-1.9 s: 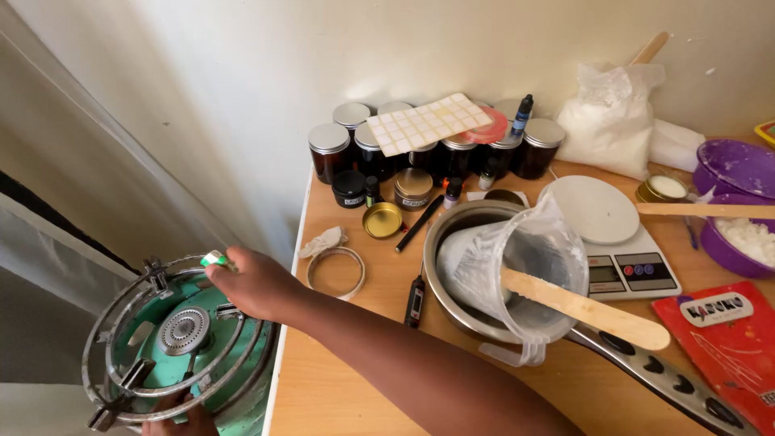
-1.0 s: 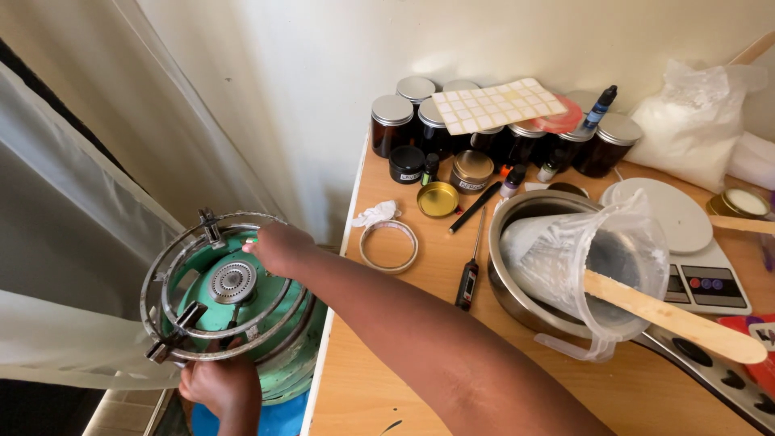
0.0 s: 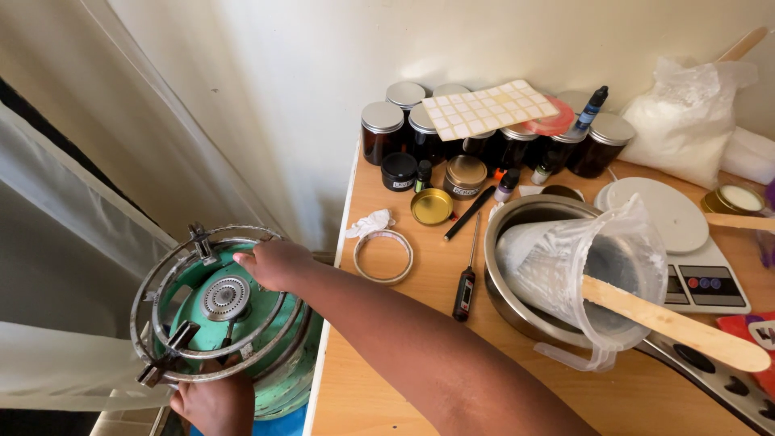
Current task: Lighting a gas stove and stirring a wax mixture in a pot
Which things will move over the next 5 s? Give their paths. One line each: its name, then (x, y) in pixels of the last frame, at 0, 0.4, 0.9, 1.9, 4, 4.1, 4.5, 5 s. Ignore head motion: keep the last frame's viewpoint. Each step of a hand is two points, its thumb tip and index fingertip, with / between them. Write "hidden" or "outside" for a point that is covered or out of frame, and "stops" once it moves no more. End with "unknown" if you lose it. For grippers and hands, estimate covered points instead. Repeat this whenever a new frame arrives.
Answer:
green lighter: (241, 260) (239, 260) (240, 257) hidden (598, 391) stops
left hand: (231, 367)/(223, 369) (225, 358)/(218, 374) (238, 362)/(223, 365) (238, 359)/(220, 380) (244, 376)/(234, 365) unknown
right hand: (233, 253)/(269, 280) (223, 264)/(259, 272) (224, 259)/(262, 275) (217, 250)/(255, 277) (707, 415)/(742, 371) (702, 411)/(735, 382) (708, 384)/(718, 381) (713, 386)/(700, 362)

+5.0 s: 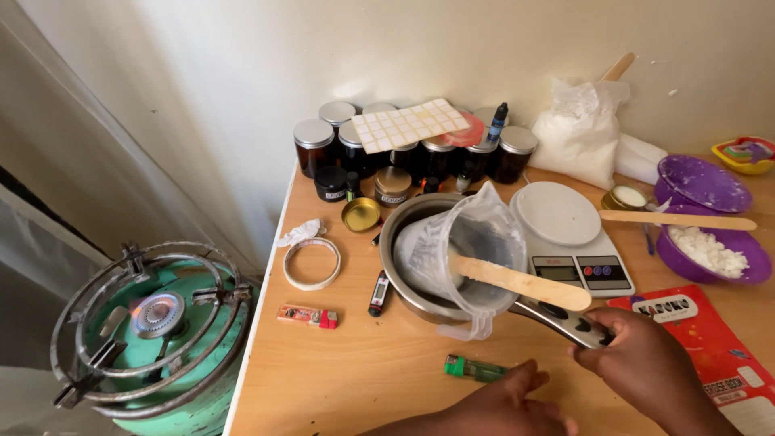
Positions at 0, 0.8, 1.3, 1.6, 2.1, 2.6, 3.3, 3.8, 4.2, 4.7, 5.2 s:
steel saucepan: (444, 257) (415, 210) (226, 216) (155, 235) (110, 273) (99, 274) (106, 272) (113, 271) stops
clear plastic jug: (467, 254) (467, 254) (467, 254) (467, 254) (467, 254) (467, 254) (467, 254) (467, 254) (75, 274) (109, 258) (104, 261)
wooden stirring stick: (521, 282) (521, 282) (521, 282) (521, 282) (521, 282) (521, 282) (521, 282) (521, 282) (75, 335) (143, 265) (145, 275)
left hand: (561, 412)/(534, 365) (568, 338)/(564, 262) (379, 278)/(386, 235) (283, 284)/(274, 278) (232, 293)/(225, 304) (230, 290)/(222, 296) (182, 323)/(149, 344) (64, 381)/outside (60, 357)/(26, 349) (78, 321)/(16, 304) (39, 318)/(26, 300)
right hand: (577, 355)/(571, 336) (596, 307)/(569, 292) (393, 264)/(395, 248) (296, 266)/(290, 251) (254, 282)/(246, 269) (249, 281)/(242, 266) (227, 293)/(238, 256) (181, 301)/(183, 259) (84, 386)/(62, 336) (138, 295)/(139, 279) (145, 288)/(147, 272)

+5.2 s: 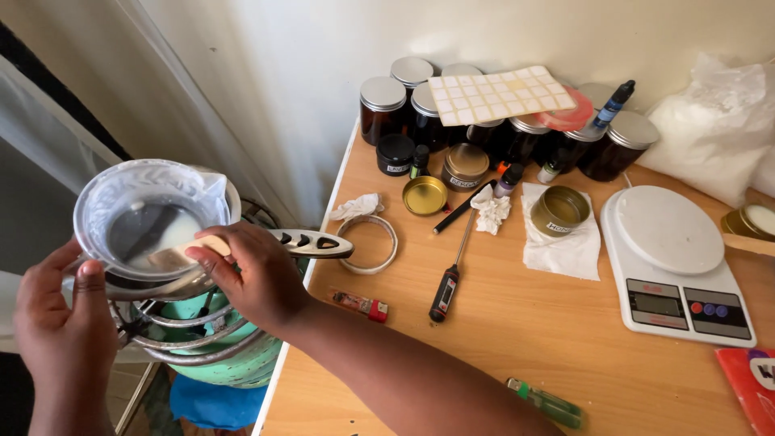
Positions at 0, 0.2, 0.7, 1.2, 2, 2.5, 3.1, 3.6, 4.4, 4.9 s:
clear plastic jug: (154, 219) (154, 217) (153, 216) (156, 216) (156, 213) (161, 211) (158, 203) (124, 211) (142, 210) (149, 211)
wooden stirring stick: (194, 251) (199, 247) (185, 230) (193, 240) (177, 213) (196, 219) (193, 219) (176, 212) (191, 213) (188, 210)
left hand: (90, 266)/(78, 245) (85, 264)/(79, 239) (83, 265)/(81, 233) (85, 263)/(80, 231) (90, 255)/(87, 226) (90, 247)/(94, 221) (94, 237)/(93, 213) (79, 244)/(79, 235) (92, 261)/(87, 240) (98, 265)/(88, 243)
right hand: (194, 257)/(197, 238) (198, 252)/(199, 238) (196, 258)/(192, 241) (199, 257)/(196, 243) (199, 242)/(192, 227) (207, 246)/(196, 228) (211, 243)/(199, 227) (188, 217)/(183, 205) (193, 194)/(194, 201) (184, 201)/(203, 210)

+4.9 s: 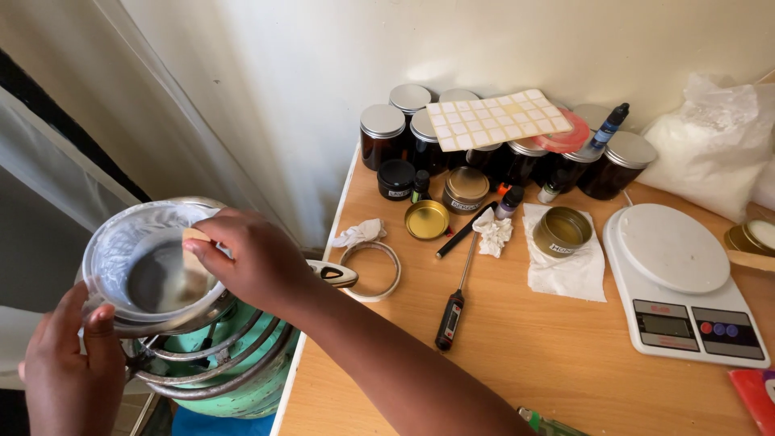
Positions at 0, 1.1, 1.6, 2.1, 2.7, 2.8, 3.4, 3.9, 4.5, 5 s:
clear plastic jug: (156, 259) (156, 261) (156, 259) (156, 262) (156, 261) (155, 261) (158, 260) (158, 260) (157, 259) (139, 257)
left hand: (103, 306)/(93, 282) (105, 312)/(92, 284) (104, 312)/(94, 283) (105, 310)/(94, 284) (105, 308)/(94, 283) (105, 310)/(93, 283) (108, 308)/(93, 283) (108, 311)/(95, 283) (105, 308)/(99, 284) (90, 291)/(89, 291)
right hand: (190, 242)/(208, 249) (191, 244)/(195, 247) (188, 247)/(184, 244) (196, 241)/(194, 243) (199, 241)/(208, 245) (202, 243)/(218, 254) (195, 249)/(194, 251) (196, 249)/(193, 247) (196, 245)/(191, 246) (188, 242)/(185, 242)

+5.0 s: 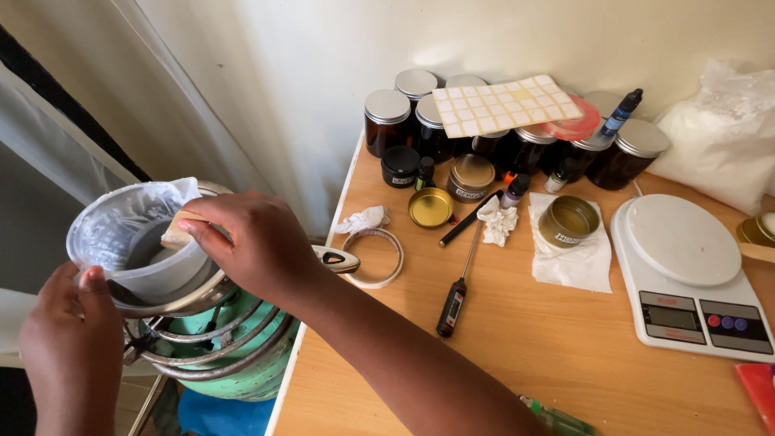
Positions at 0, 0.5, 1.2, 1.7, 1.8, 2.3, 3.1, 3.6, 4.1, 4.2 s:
clear plastic jug: (142, 239) (150, 240) (153, 240) (151, 240) (153, 238) (161, 237) (151, 238) (158, 237) stops
wooden stirring stick: (178, 230) (182, 231) (175, 230) (169, 230) (166, 225) (193, 204) (190, 213) stops
left hand: (92, 270)/(92, 271) (99, 274)/(114, 282) (99, 272)/(118, 304) (98, 272)/(115, 306) (99, 273)/(116, 296) (117, 284)/(107, 265) (101, 277)/(115, 311) (110, 272)/(125, 285) (110, 275)/(123, 288) (109, 275)/(125, 294)
right hand: (187, 221)/(184, 222) (189, 225)/(185, 225) (191, 226)/(184, 222) (186, 227)/(180, 224) (186, 223)/(179, 214) (199, 200)/(196, 200) (195, 209)/(197, 217) (196, 212)/(201, 223) stops

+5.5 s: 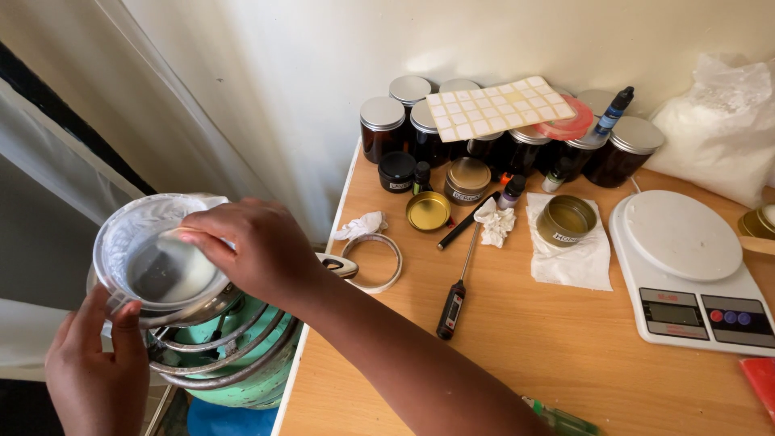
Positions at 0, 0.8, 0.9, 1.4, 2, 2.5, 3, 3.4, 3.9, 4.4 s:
wooden stirring stick: (176, 239) (188, 253) (176, 255) (180, 254) (230, 209) (263, 172) (229, 208) (256, 191) (234, 176) (226, 208)
left hand: (131, 303)/(112, 281) (129, 303)/(105, 281) (128, 304)/(106, 281) (129, 302)/(111, 280) (114, 309)/(102, 287) (119, 309)/(105, 288) stops
right hand: (189, 238)/(184, 231) (193, 243)/(196, 245) (185, 248)/(179, 240) (190, 245)/(182, 243) (259, 177)/(260, 189) (305, 139)/(304, 165) (272, 174)/(269, 201) (303, 166)/(298, 189) (283, 145)/(274, 146) (263, 180)/(261, 171)

